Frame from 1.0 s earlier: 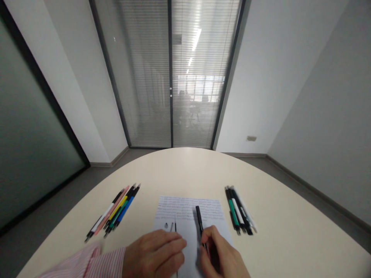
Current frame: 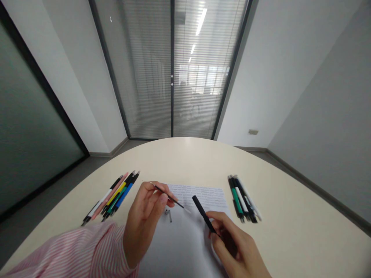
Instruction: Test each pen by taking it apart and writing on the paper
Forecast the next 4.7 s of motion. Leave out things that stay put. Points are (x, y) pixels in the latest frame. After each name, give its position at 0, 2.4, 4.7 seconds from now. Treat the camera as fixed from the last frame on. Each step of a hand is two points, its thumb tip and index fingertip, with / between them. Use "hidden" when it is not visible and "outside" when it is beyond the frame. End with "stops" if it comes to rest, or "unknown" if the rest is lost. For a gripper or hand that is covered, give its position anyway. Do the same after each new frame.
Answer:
black pen: (210, 225) (219, 233) hidden
thin ink refill: (167, 195) (191, 213) hidden
small pen spring: (170, 216) (170, 216) (184, 216)
left hand: (167, 191)/(166, 192) (167, 231)/(183, 213) (176, 211)/(175, 211)

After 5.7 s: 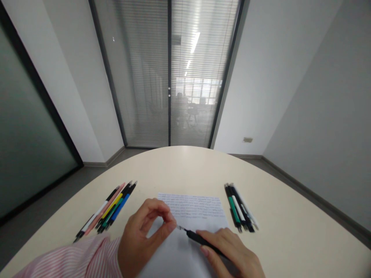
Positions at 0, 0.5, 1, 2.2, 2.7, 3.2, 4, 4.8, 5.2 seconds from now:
black pen: hidden hidden hidden (212, 246) (207, 246) (205, 243) (206, 237) (203, 230) (203, 225)
silver cone pen tip: hidden hidden hidden (180, 224) (182, 231) (181, 229) (179, 223) (176, 218) (174, 214)
left hand: (170, 221)/(166, 214) (171, 223)/(168, 216) (181, 239)/(177, 233) (182, 228)/(178, 221) (182, 238)/(180, 229) (183, 235)/(180, 225) (181, 229)/(179, 223) (180, 224)/(175, 219) (179, 220)/(173, 215)

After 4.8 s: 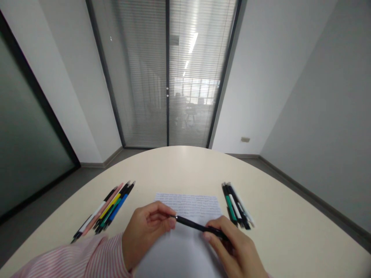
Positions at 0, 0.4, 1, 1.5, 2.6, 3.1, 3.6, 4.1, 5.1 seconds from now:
black pen: (201, 228) (200, 223) (228, 204) (241, 207) (227, 217) (229, 209) (229, 208) (227, 208) (250, 220)
silver cone pen tip: (174, 217) (172, 212) (215, 221) (224, 229) (201, 202) hidden hidden hidden hidden
left hand: (178, 223)/(173, 218) (177, 218)/(171, 214) outside/(189, 256) outside outside outside outside outside outside
right hand: (208, 233)/(207, 239) (210, 230)/(211, 233) (247, 179)/(239, 187) (252, 177)/(256, 202) (203, 203)/(205, 204) (202, 204)/(213, 216) (203, 206)/(212, 217) (205, 206)/(212, 217) (215, 195)/(213, 198)

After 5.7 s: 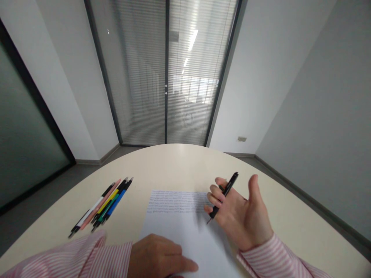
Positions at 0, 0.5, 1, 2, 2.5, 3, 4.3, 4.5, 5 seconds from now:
black pen: (223, 197) (229, 201) (259, 186) (240, 200) stops
silver cone pen tip: (209, 221) (214, 226) (235, 174) (228, 180) hidden hidden hidden hidden hidden
blue pen with black grip: (118, 200) (118, 200) (118, 200) (118, 200) (118, 200) (118, 200) (187, 236) (186, 223) (199, 226)
dark metal cone pen tip: hidden hidden hidden hidden (132, 178) (132, 178) (157, 212) (156, 223) (172, 222)
left hand: outside/(194, 271) outside/(194, 270) outside/(193, 269) outside/(194, 272) (187, 260)/(172, 269) (159, 206)/(161, 209) (175, 221)/(166, 217) (178, 221)/(167, 226) (177, 226)/(173, 224)
right hand: (253, 174)/(226, 186) (248, 172)/(235, 193) (279, 192)/(277, 189) (247, 200)/(245, 200) unknown

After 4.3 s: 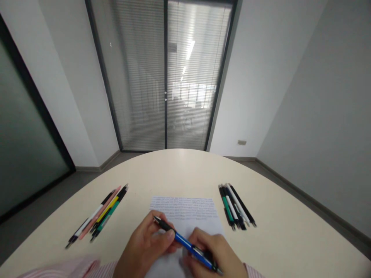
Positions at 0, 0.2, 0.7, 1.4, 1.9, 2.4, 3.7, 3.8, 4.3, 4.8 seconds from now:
blue pen with black grip: (187, 244) (186, 230) (198, 233) (198, 231) (199, 230) (200, 229) (199, 229) (199, 229) (200, 228) (202, 224)
dark metal cone pen tip: (156, 219) (155, 230) (172, 229) (173, 231) (173, 228) (173, 227) (172, 227) (172, 227) (172, 226) (170, 223)
left hand: (175, 228)/(165, 224) (178, 228)/(166, 233) (177, 233)/(173, 231) (171, 235)/(174, 237) (170, 230)/(174, 226) (169, 227)/(170, 233) (171, 226)/(172, 234) (171, 228)/(170, 232) (170, 231)/(162, 228) (166, 226)/(173, 226)
right hand: (189, 263)/(190, 259) (193, 235)/(195, 225) (211, 235)/(207, 229) (211, 231)/(206, 228) (211, 230)/(207, 227) (211, 229)/(207, 226) (211, 227)/(208, 225) (211, 228)/(208, 226) (212, 226)/(209, 224) (214, 224)/(209, 222)

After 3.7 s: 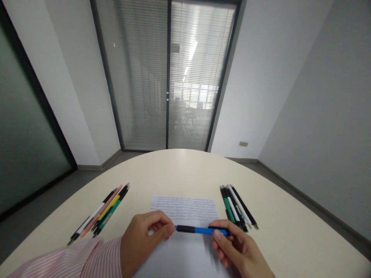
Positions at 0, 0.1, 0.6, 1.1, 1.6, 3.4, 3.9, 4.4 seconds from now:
blue pen with black grip: (201, 230) (201, 230) (203, 229) (204, 226) (204, 226) (221, 253) (235, 247) (249, 241)
small pen spring: hidden hidden hidden (176, 221) (175, 221) (181, 253) (183, 256) (178, 228)
thin ink refill: hidden hidden hidden hidden hidden (184, 253) (194, 258) (204, 233)
left hand: (172, 227)/(173, 234) (173, 228)/(172, 232) (171, 231)/(163, 228) (167, 226)/(174, 227) (164, 228)/(175, 216) (180, 254)/(177, 256) (181, 254)/(181, 260) (169, 233)/(172, 237)
right hand: (213, 229)/(209, 227) (213, 229)/(210, 227) (214, 228)/(210, 226) (217, 225)/(211, 223) (216, 226)/(211, 224) (216, 261)/(210, 251) unknown

